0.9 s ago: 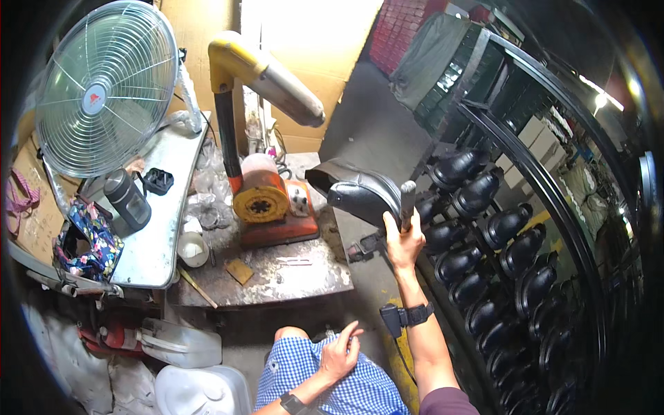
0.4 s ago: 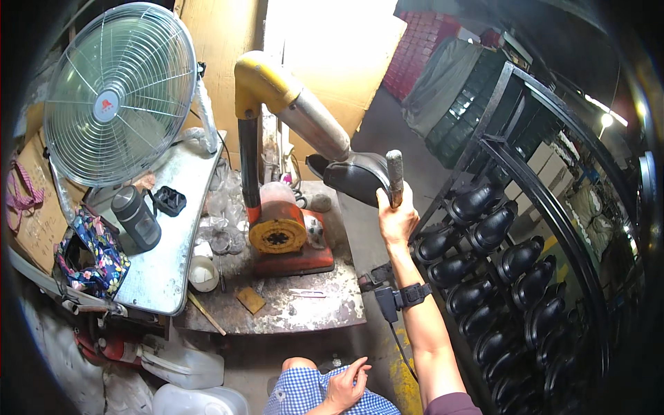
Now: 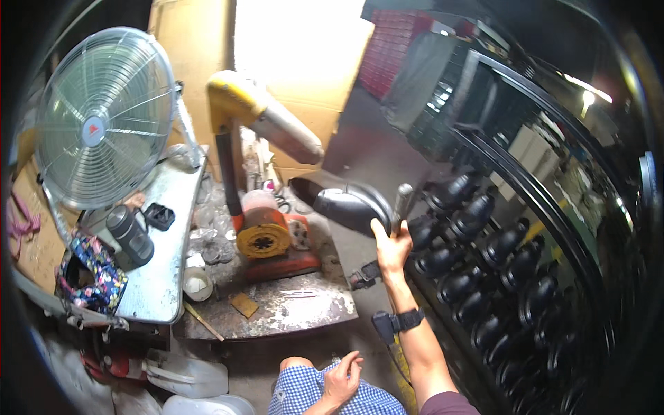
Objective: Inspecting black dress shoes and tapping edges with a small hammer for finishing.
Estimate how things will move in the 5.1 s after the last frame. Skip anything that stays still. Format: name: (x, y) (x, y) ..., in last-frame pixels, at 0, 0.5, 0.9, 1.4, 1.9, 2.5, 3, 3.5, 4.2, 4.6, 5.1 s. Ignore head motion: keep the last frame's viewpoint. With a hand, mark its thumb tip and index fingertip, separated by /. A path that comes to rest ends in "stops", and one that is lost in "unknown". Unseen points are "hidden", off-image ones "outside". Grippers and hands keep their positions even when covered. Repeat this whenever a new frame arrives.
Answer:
black leather dress shoe: (343, 204) (533, 339) (564, 389) (571, 359) (571, 359) (571, 359) (571, 359) (571, 359) (571, 359) hidden hidden
small hammer: (400, 207) (512, 396) outside outside outside outside hidden (560, 410) hidden hidden (585, 383)
black leather dress shoe: hidden hidden (582, 383) (582, 383) (575, 384) (506, 373) (563, 404) (565, 382) (580, 369) hidden hidden
black metal wheeled shoe rack: (519, 239) (519, 239) (519, 239) (519, 239) (519, 239) (519, 239) (519, 239) (519, 239) (519, 239) (581, 327) (561, 337)
left hand: (357, 363)/(358, 353) (351, 359)/(356, 352) (350, 357)/(355, 350) (348, 354)/(353, 347) (355, 358)/(360, 351) (346, 351)/(350, 344) (359, 346)/(363, 337) (369, 364)/(371, 358) (442, 316)/(441, 312) (513, 217)/(504, 228) (509, 210)/(498, 220)
right hand: (378, 224)/(394, 215) (521, 394)/(514, 394) outside (559, 401)/(548, 404) (562, 409)/(556, 408) outside/(493, 414) outside (559, 398)/(555, 400) unknown

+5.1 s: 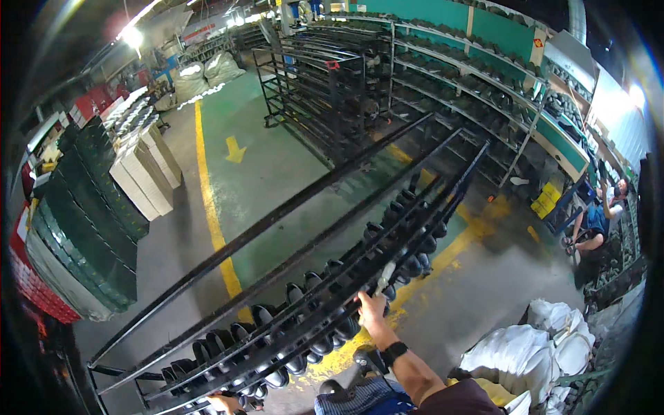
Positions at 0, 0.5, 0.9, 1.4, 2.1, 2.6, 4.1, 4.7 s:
small hammer: (383, 280) hidden hidden hidden (515, 257) (548, 230) (610, 255) (614, 275)
black metal wheeled shoe rack: (316, 290) (355, 329) (370, 329) (412, 305) (456, 248) (490, 225) (566, 236) (572, 241)
left hand: (205, 383)/(211, 381) (200, 357)/(203, 357) (210, 335)/(210, 333) (267, 296)/(262, 292) (365, 235)/(357, 230) (406, 211)/(403, 203) (549, 202)/(551, 205) (569, 212)/(571, 215)
right hand: (359, 289)/(362, 289) (372, 366)/(373, 367) (406, 360)/(402, 361) (447, 332)/(446, 333) (502, 252)/(501, 254) (538, 224)/(536, 225) (602, 251)/(601, 252) (608, 274)/(609, 271)

